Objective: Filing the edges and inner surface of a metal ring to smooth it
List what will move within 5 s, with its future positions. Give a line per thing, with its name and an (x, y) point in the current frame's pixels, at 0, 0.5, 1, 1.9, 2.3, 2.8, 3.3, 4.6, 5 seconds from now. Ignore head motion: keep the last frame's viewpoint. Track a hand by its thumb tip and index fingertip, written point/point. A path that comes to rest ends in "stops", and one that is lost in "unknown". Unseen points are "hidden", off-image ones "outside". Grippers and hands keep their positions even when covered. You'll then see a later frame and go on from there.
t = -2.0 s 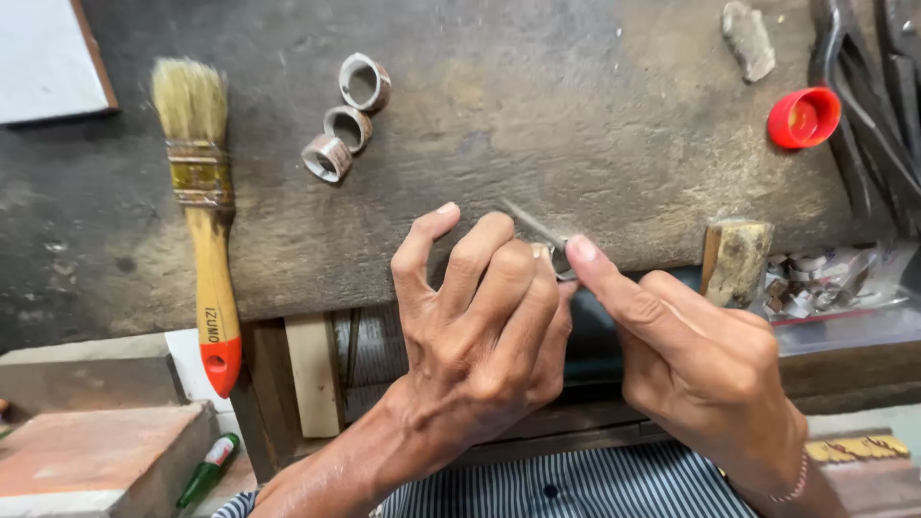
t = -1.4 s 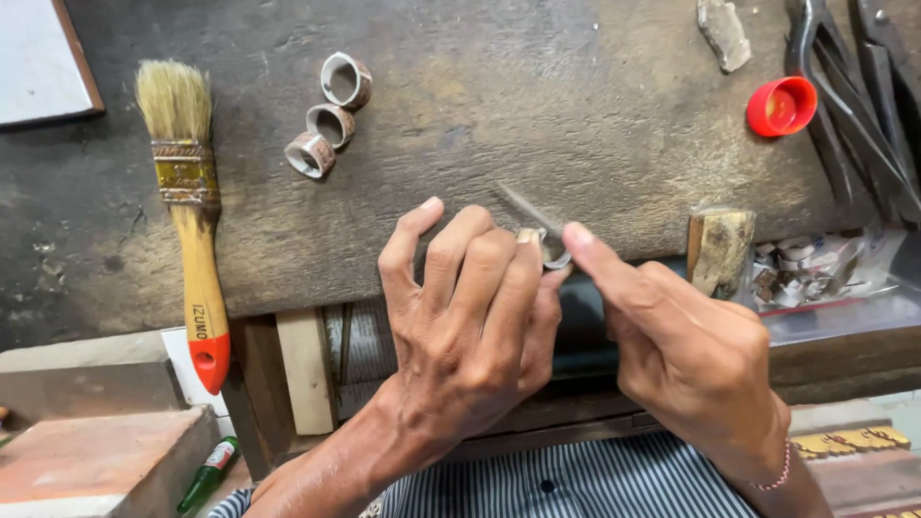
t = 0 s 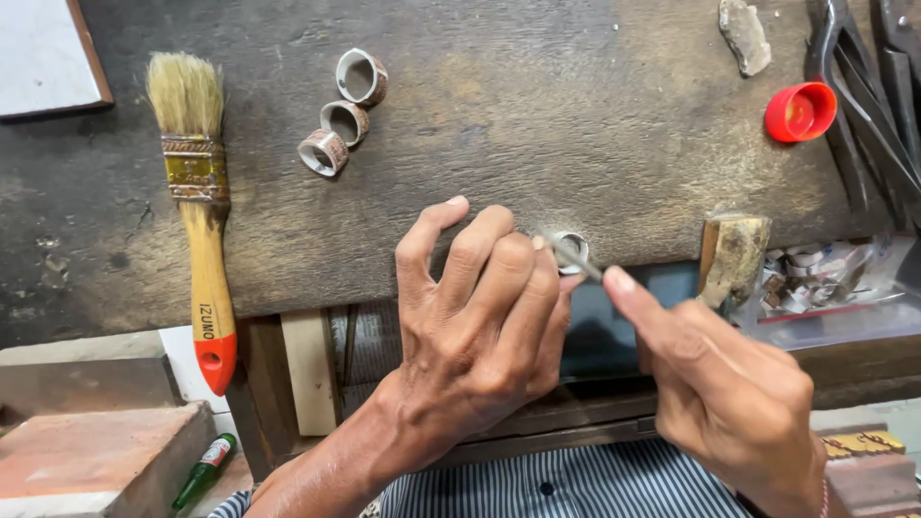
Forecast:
small metal hand file: (584, 265) (583, 264) (584, 263) (591, 259) (593, 264) (585, 263) (577, 250) (561, 225) (564, 228)
left hand: (563, 274)/(548, 266) (564, 274)/(551, 272) (559, 275)/(553, 277) (566, 273)/(556, 286) (567, 268)/(556, 274) (567, 269)/(554, 281) (560, 268)/(555, 279) (572, 277)/(556, 265) (578, 281)/(556, 254)
right hand: (647, 323)/(622, 281) (659, 324)/(620, 284) (661, 319)/(615, 280) (667, 315)/(622, 277) (665, 325)/(632, 286) (662, 324)/(628, 285) (657, 310)/(612, 269) (634, 290)/(599, 247) (630, 295)/(599, 251)

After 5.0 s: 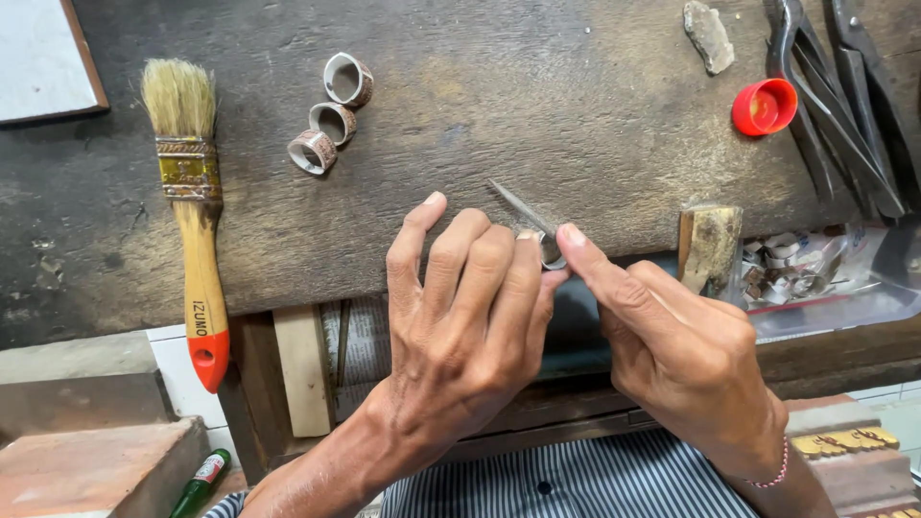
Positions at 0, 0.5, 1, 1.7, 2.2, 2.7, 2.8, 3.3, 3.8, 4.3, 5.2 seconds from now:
small metal hand file: (541, 222) (543, 219) (542, 216) (578, 257) (579, 269) (578, 259) (556, 231) (551, 225) (545, 220) (535, 207) (545, 211)
left hand: (552, 268)/(532, 245) (553, 274)/(536, 253) (552, 267)/(539, 258) (553, 264)/(532, 263) (553, 266)/(534, 263) (557, 261)/(536, 267) (550, 258)/(534, 280) (547, 256)/(535, 272) (552, 261)/(535, 276) (548, 260)/(532, 276) (556, 255)/(538, 284)
right hand: (606, 284)/(574, 241) (613, 278)/(573, 236) (612, 272)/(575, 234) (650, 310)/(612, 272) (652, 320)/(615, 287) (655, 312)/(615, 276) (643, 289)/(584, 251) (629, 282)/(579, 242) (618, 279)/(576, 236) (625, 257)/(569, 223) (624, 265)/(580, 227)

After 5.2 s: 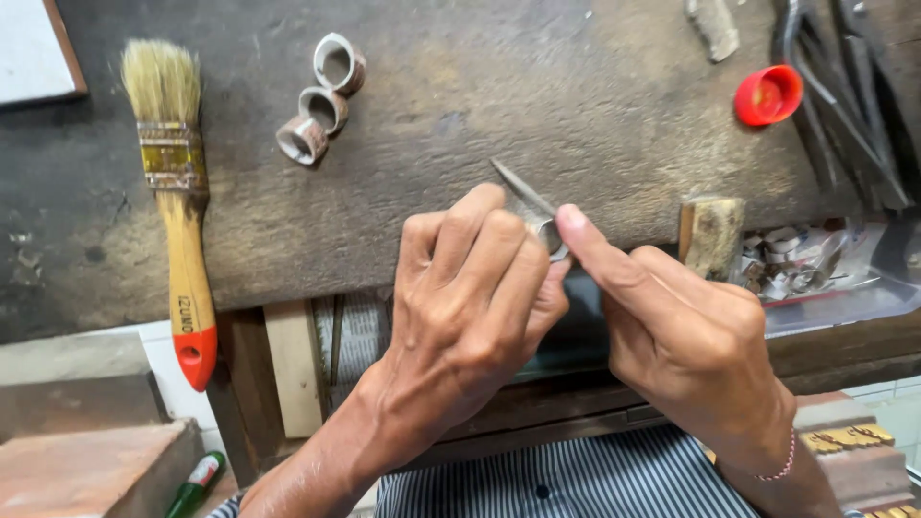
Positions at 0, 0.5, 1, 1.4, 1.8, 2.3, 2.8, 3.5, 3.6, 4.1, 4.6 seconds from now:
small metal hand file: (541, 203) (546, 205) (567, 210) (563, 204) (551, 201) (567, 210) (573, 236) (542, 202) (544, 197) (589, 242) (587, 241)
left hand: (552, 246)/(534, 276) (552, 247)/(529, 277) (556, 248)/(527, 274) (553, 244)/(525, 278) (565, 249)/(528, 275) (559, 245)/(525, 268) (564, 242)/(529, 271) (559, 251)/(529, 272) (559, 244)/(529, 259) (560, 252)/(538, 233) (557, 245)/(534, 259)
right hand: (620, 258)/(576, 219) (619, 260)/(581, 221) (638, 273)/(602, 235) (630, 266)/(597, 225) (622, 260)/(588, 221) (629, 269)/(596, 228) (652, 292)/(614, 257) (624, 260)/(578, 218) (612, 261)/(580, 216) (662, 301)/(625, 261) (647, 303)/(622, 262)

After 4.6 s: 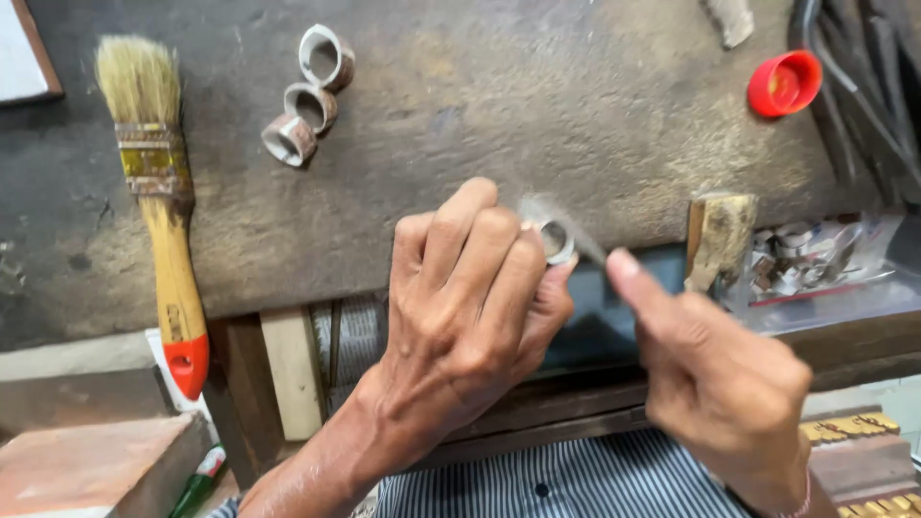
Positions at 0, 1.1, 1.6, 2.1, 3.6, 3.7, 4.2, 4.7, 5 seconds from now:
silver metal ring: (554, 240) (559, 241) (565, 238) (562, 241) (561, 242) (565, 245) (626, 307) (622, 302) (617, 310)
small metal hand file: (587, 243) (555, 206) (558, 203) (563, 215) (574, 188) (617, 214) (688, 280) (669, 292) (664, 278)
left hand: (554, 253)/(530, 267) (561, 252)/(532, 270) (570, 254)/(538, 259) (561, 254)/(531, 274) (566, 254)/(537, 257) (573, 261)/(542, 255) (619, 348)/(630, 294) (614, 347)/(634, 279) (609, 351)/(643, 278)
right hand: (649, 308)/(623, 266) (622, 269)/(587, 224) (625, 277)/(595, 231) (631, 289)/(597, 242) (631, 270)/(609, 214) (660, 282)/(645, 225) (643, 316)/(650, 313) (633, 317)/(642, 308) (637, 322)/(636, 313)

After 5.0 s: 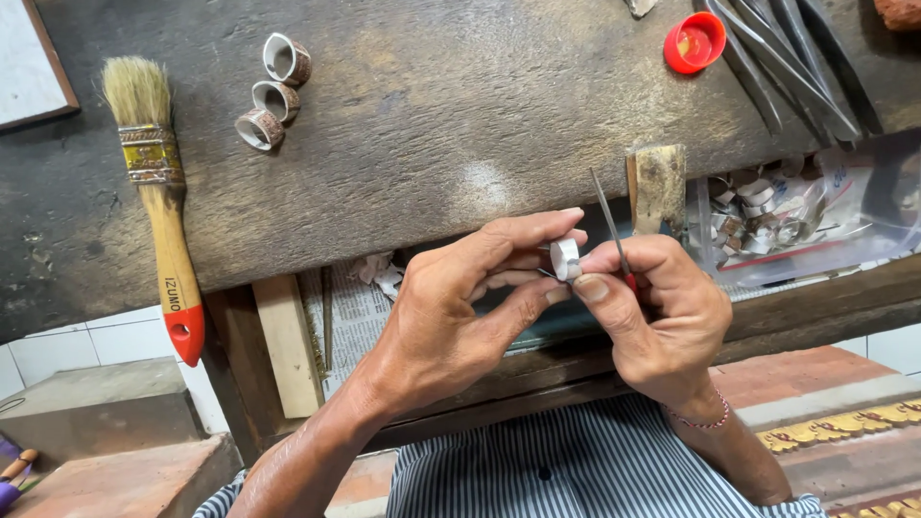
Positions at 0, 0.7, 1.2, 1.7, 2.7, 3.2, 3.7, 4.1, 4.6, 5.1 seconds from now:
silver metal ring: (566, 259) (573, 265) (583, 278) (560, 265) (520, 246) (514, 236) (512, 227) (508, 229) (510, 227) (519, 234)
small metal hand file: (613, 232) (623, 222) (605, 198) (622, 210) (559, 227) (585, 231) (585, 238) (557, 226) (581, 230) (558, 233)
left hand: (553, 292)/(572, 219) (547, 272)/(556, 247) (570, 310)/(565, 254) (551, 291)/(552, 233) (511, 265)/(500, 209) (516, 266)/(505, 199) (525, 269)/(513, 202) (517, 261)/(510, 204) (523, 261)/(516, 199) (529, 271)/(527, 207)
right hand: (592, 274)/(592, 268) (608, 262)/(605, 256) (607, 245)/(588, 239) (618, 258)/(614, 199) (574, 258)/(567, 242) (591, 261)/(574, 230) (586, 265)/(570, 232) (569, 261)/(555, 232) (584, 260)/(569, 228) (566, 261)/(552, 239)

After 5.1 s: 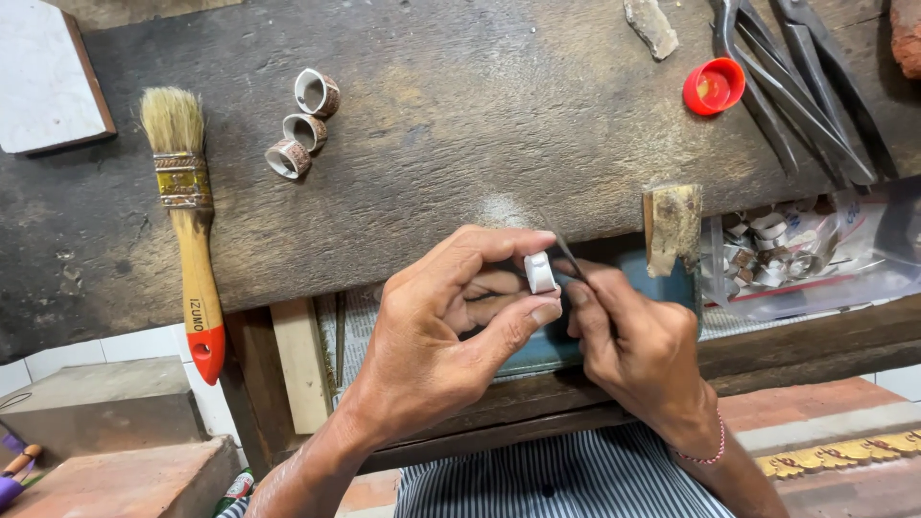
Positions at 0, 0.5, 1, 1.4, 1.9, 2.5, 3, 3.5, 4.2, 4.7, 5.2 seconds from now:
silver metal ring: (540, 272) (540, 276) (545, 278) (540, 271) (533, 266) (543, 265) (526, 246) (528, 237) (528, 229) stops
small metal hand file: (574, 263) (592, 263) (578, 266) (579, 258) (583, 246) (612, 250) (578, 235) (576, 234) (560, 246) (555, 247) (546, 227)
left hand: (549, 309)/(548, 246) (548, 310)/(550, 251) (542, 311)/(558, 250) (532, 294)/(535, 253) (541, 315)/(540, 241) (547, 283)/(535, 223) (524, 271)/(514, 232) (536, 264)/(517, 225) (539, 256)/(515, 218) (537, 247)/(511, 214) (542, 256)/(514, 216)
right hand: (581, 292)/(567, 269) (593, 294)/(582, 255) (584, 290)/(571, 260) (582, 288)/(575, 257) (594, 289)/(587, 250) (612, 300)/(634, 240) (600, 290)/(595, 248) (612, 303)/(599, 251) (607, 304)/(590, 264) (612, 302)/(580, 259) (604, 281)/(570, 237)

